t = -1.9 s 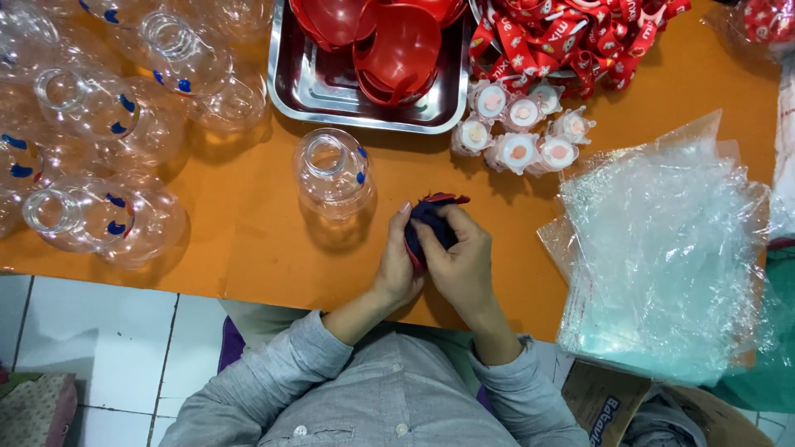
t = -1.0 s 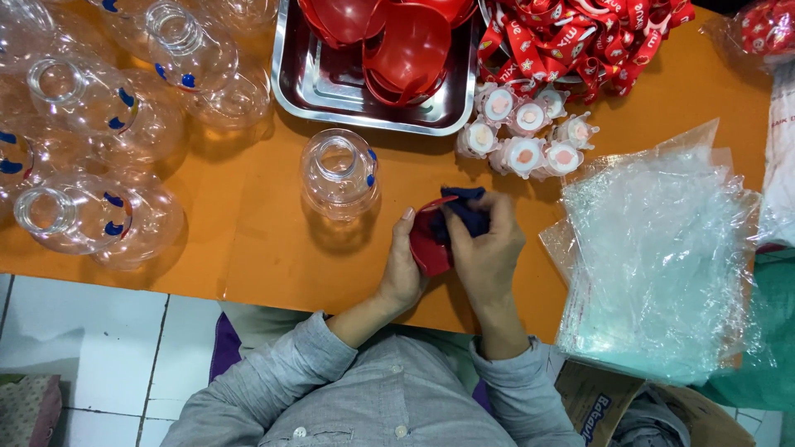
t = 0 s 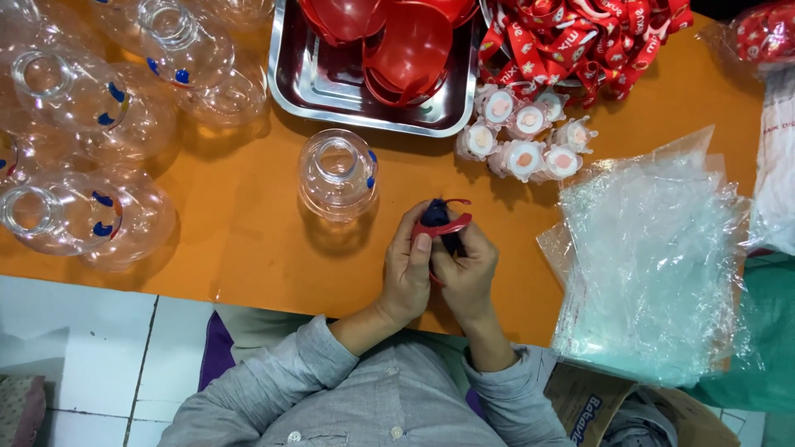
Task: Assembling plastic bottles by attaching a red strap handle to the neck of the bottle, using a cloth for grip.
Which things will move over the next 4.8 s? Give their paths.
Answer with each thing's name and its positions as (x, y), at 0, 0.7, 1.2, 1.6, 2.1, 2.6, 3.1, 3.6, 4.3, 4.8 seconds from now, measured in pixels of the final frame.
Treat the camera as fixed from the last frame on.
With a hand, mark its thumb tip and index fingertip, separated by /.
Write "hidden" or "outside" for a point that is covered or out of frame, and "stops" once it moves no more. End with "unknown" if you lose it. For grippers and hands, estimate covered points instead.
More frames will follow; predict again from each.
red plastic cape-shaped collar: (439, 232) (443, 232) (434, 241) (437, 237) (420, 226) (438, 260) (433, 235) (440, 199) (442, 208) (439, 233)
dark blue cloth: (441, 223) (468, 238) (491, 231) (426, 234) (444, 256) (482, 218) (486, 239) (453, 249) (448, 221) (498, 253)
left hand: (419, 235)/(433, 204) (424, 230)/(442, 198) (400, 225)/(433, 199) (398, 216)/(432, 193) (391, 207)/(437, 200) (425, 227)/(446, 221) (403, 218)/(421, 211) (426, 205)/(427, 188) (428, 216)/(454, 206) (417, 215)/(441, 197)
right hand: (432, 233)/(435, 222) (483, 235)/(467, 222) (491, 236)/(499, 228) (434, 254)/(421, 234) (458, 268)/(442, 263) (484, 225)/(480, 224) (491, 250)/(479, 242) (448, 259)/(442, 243) (435, 232)/(437, 218) (497, 266)/(481, 240)

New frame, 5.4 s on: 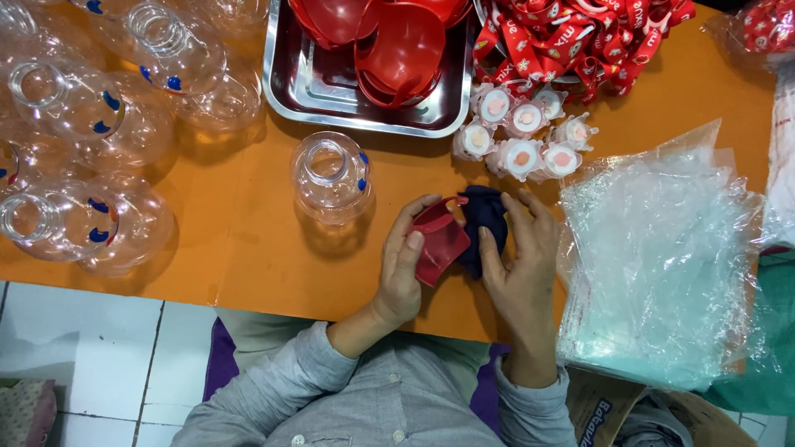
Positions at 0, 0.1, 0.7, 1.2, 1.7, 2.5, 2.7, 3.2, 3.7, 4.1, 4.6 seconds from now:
red plastic cape-shaped collar: (439, 241) (439, 240) (426, 244) (446, 263) (436, 259) (367, 258) (379, 249) (392, 248) (392, 242) (388, 237) (385, 230)
dark blue cloth: (483, 226) (468, 218) stops
clear plastic bottle with blue eyes: (332, 179) (332, 179) (332, 179) (332, 179) (332, 179) (364, 186) (380, 177) stops
left hand: (411, 231)/(432, 194) (421, 234)/(434, 195) (439, 260)/(426, 201) (414, 260)/(423, 206) (345, 273)/(273, 231) (386, 223)/(338, 147) (384, 229)/(348, 152) (390, 240)/(357, 126) (375, 217)/(370, 139) (365, 213)/(373, 139) (359, 204)/(369, 141)
right hand: (489, 229)/(504, 194) (494, 231)/(509, 204) (462, 241)/(448, 238) (430, 286)/(428, 268) (467, 274)/(457, 260) (396, 252)/(381, 256) (408, 244)/(393, 249) (417, 239)/(407, 247) (410, 227)/(409, 244) (410, 219)/(410, 236) (413, 206)/(407, 222)

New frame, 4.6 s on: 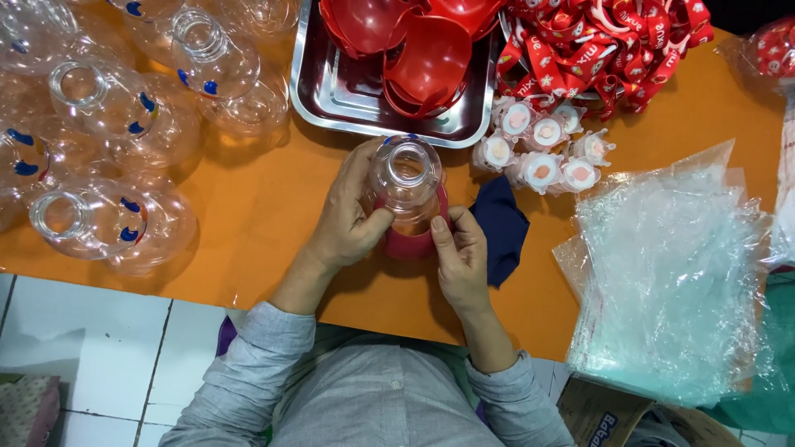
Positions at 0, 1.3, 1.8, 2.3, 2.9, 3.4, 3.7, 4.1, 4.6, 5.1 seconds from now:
red plastic cape-shaped collar: (409, 238) (440, 237) (406, 198) (422, 194) (427, 193) (427, 191) (427, 191) (426, 188) (418, 180) (413, 176)
clear plastic bottle with blue eyes: (406, 186) (443, 229) (422, 205) (422, 200) (427, 203) (426, 205) (426, 204) (425, 201) (413, 199) (410, 189)
left hand: (385, 212)/(398, 150) (426, 287)/(422, 178) (418, 257)/(383, 167) (424, 249)/(403, 164) (421, 255)/(406, 168) (422, 246)/(406, 165) (419, 247)/(406, 166) (410, 243)/(406, 164) (398, 252)/(387, 159) (410, 237)/(388, 150)
right hand: (436, 216)/(430, 231) (437, 243)/(457, 191) (408, 249)/(457, 174) (403, 239)/(456, 168) (397, 243)/(454, 170) (401, 245)/(455, 175) (402, 241)/(458, 175) (400, 236)/(458, 172) (395, 238)/(455, 174) (409, 229)/(454, 167)

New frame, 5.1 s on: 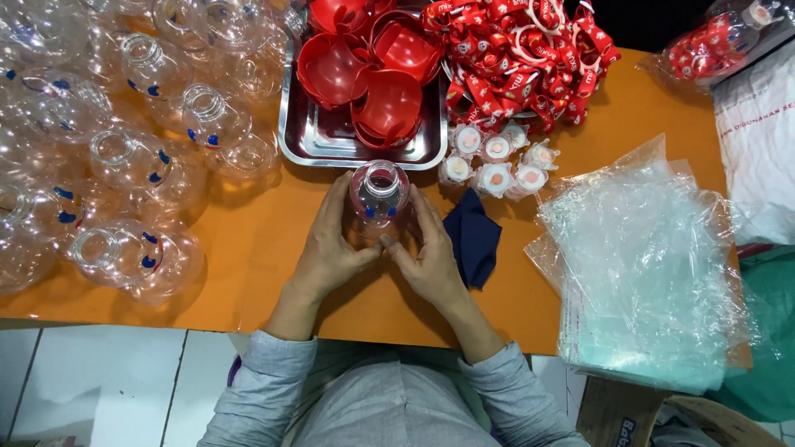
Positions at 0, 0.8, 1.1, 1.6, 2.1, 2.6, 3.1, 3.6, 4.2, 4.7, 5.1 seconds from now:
red lanyard strap with pink ring: hidden hidden hidden hidden hidden (719, 1) (546, 204) (497, 242) (502, 247) (559, 246) (463, 251)
left hand: (384, 247)/(355, 174) (454, 272)/(441, 228) (537, 146)/(541, 120) (524, 37)/(509, 20) (542, 33)/(529, 12) (698, 2)/outside (561, 196)/(563, 159) (426, 252)/(470, 209) (477, 278)/(494, 238) (361, 255)/(379, 243) (271, 233)/(286, 216)
right hand: (381, 238)/(412, 182) (459, 198)/(470, 173) (523, 113)/(524, 98) (533, 31)/(542, 26) (568, 2)/(566, 7) outside (593, 187)/(587, 167) (564, 207)/(548, 176) (594, 205)/(576, 182) outside/(784, 160) (651, 197)/(579, 191)

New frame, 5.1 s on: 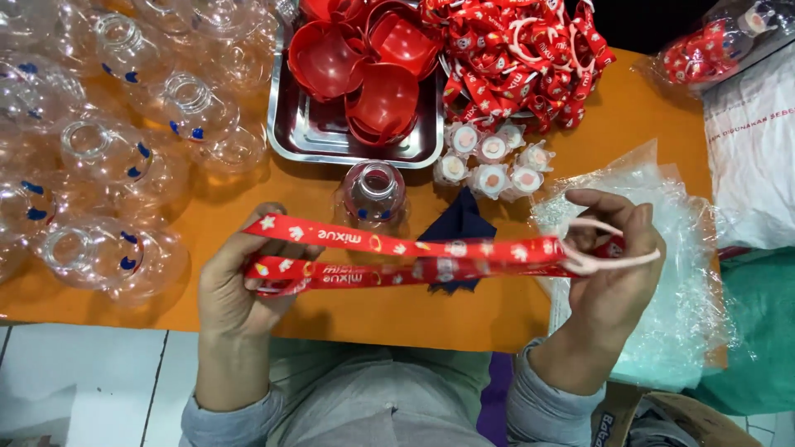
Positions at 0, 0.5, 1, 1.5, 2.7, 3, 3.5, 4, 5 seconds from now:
red lanyard strap with pink ring: (460, 256) (479, 254) (437, 243) (411, 231) (350, 201) (408, 236) (431, 247) (433, 247) (465, 210)
left hand: (260, 233)/(276, 214) (351, 288)/(352, 244) (368, 216)/(389, 204) (385, 232)/(386, 186) (371, 192)/(359, 164) (420, 247)/(427, 213) (399, 250)/(400, 228) (410, 240)/(432, 235) (401, 269)/(407, 201)
right hand: (650, 207)/(578, 197) (583, 216)/(585, 199) (517, 206)/(537, 165) (501, 195)/(490, 158) (451, 276)/(461, 214) (494, 231)/(455, 198) (484, 213)/(460, 214) (488, 203)/(460, 204) (567, 151)/(518, 155)

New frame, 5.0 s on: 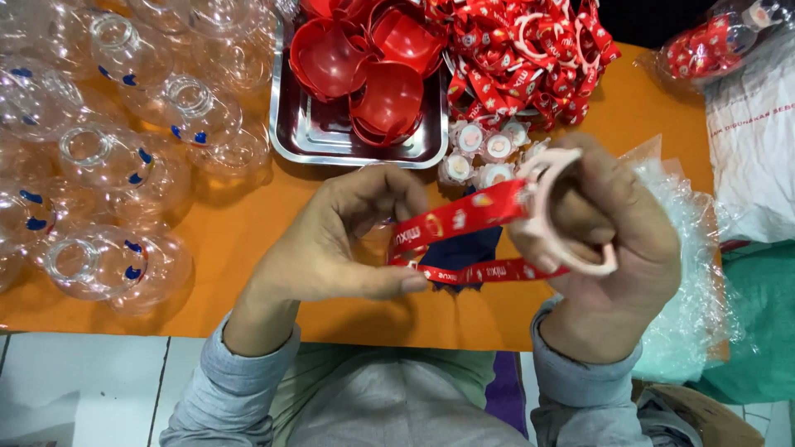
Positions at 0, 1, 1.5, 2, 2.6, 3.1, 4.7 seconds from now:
red lanyard strap with pink ring: (491, 223) (527, 235) (448, 267) (414, 219) (415, 206) (443, 242) (557, 205)
left hand: (425, 284)/(428, 213) (312, 228)/(312, 204) (442, 271)/(468, 227) (290, 171)/(305, 191) (322, 167)/(345, 188) (448, 217)/(460, 238) (340, 265)/(341, 249)
right hand: (597, 164)/(547, 168) (788, 217)/(777, 165) (529, 219)/(473, 182) (555, 214)/(555, 239) (547, 201)/(543, 220) (495, 241)/(453, 199) (698, 202)/(721, 171)

